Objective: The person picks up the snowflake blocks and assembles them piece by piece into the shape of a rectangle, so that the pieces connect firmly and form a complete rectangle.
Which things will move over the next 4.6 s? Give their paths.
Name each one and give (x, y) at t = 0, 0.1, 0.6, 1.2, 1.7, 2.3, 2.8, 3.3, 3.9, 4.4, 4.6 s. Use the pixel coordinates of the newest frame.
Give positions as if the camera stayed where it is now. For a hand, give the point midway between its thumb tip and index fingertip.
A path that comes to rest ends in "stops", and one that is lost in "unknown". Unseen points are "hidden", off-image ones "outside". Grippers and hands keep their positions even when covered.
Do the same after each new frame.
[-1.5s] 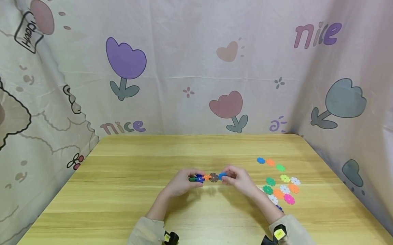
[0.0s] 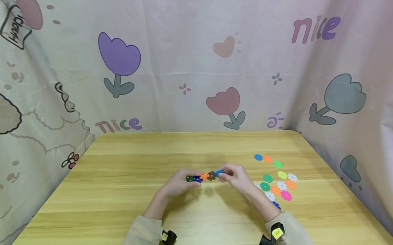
left hand: (199, 182) (199, 182) (200, 181) (198, 173) (202, 182) stops
right hand: (215, 177) (215, 177) (215, 176) (213, 179) (212, 180) (211, 181) (211, 179) (237, 164) (256, 154) (256, 157) (256, 158)

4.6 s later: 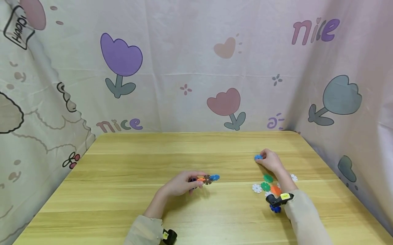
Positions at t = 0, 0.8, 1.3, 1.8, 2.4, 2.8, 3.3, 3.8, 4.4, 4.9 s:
multicolored snowflake block chain: (201, 180) (200, 181) (201, 181) (201, 181) (199, 179) (200, 179) (204, 187) (201, 189) (197, 191) (196, 191)
light blue snowflake block: (215, 178) (214, 179) (214, 179) (214, 179) (213, 179) (213, 178) (216, 179) (211, 178) (205, 179) (204, 178)
light blue snowflake block: (259, 158) (233, 169) (224, 176) (223, 178) (221, 178) (221, 177) (221, 175) (217, 173) (209, 173) (208, 173)
right hand: (256, 159) (229, 171) (219, 176) (218, 178) (215, 179) (215, 178) (217, 174) (214, 173) (207, 172) (209, 171)

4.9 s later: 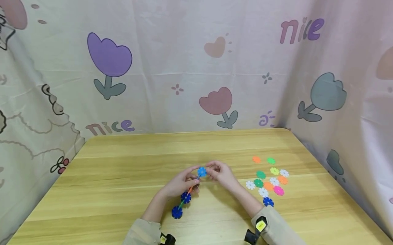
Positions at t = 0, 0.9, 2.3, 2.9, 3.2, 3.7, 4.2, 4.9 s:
light blue snowflake block: (202, 172) (196, 168) (195, 166) stops
orange snowflake block: (257, 160) hidden (256, 161) (236, 161) (222, 164) (207, 165) (203, 165) (202, 165)
left hand: (196, 174) (190, 172) (188, 168) stops
right hand: (203, 170) (251, 155) (255, 161) (233, 160) (218, 164) (204, 164) (201, 165) (199, 166)

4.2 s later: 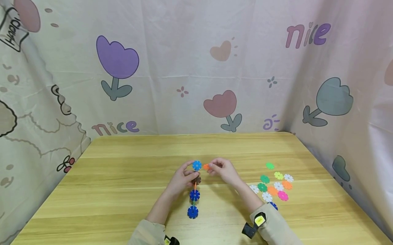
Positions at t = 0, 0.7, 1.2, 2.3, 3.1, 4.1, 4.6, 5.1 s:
right hand: (205, 167) (203, 169) (202, 169) (202, 169) (222, 167) (272, 159) (270, 165) (269, 167)

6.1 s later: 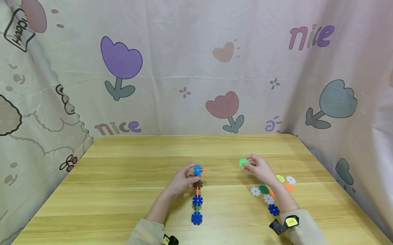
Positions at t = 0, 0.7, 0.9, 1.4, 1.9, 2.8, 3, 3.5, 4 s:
light green snowflake block: (244, 163) (221, 170) (218, 170) (214, 170) (212, 170) (209, 172) stops
right hand: (241, 163) (217, 171) (214, 170) (209, 171) (207, 172) (204, 173) (204, 174) (205, 172) (220, 169)

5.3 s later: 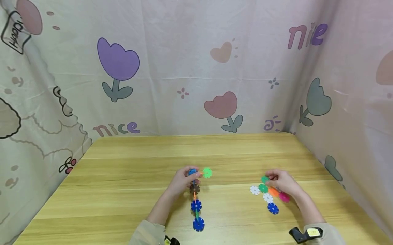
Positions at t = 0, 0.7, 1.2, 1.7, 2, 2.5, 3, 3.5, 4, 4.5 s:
dark green snowflake block: (265, 180) (266, 179) (249, 168) (231, 170) (224, 171) (215, 173) (214, 172) (212, 174) stops
right hand: (263, 181) (261, 181) (245, 168) (227, 170) (219, 171) (211, 173) (211, 172) (210, 175) stops

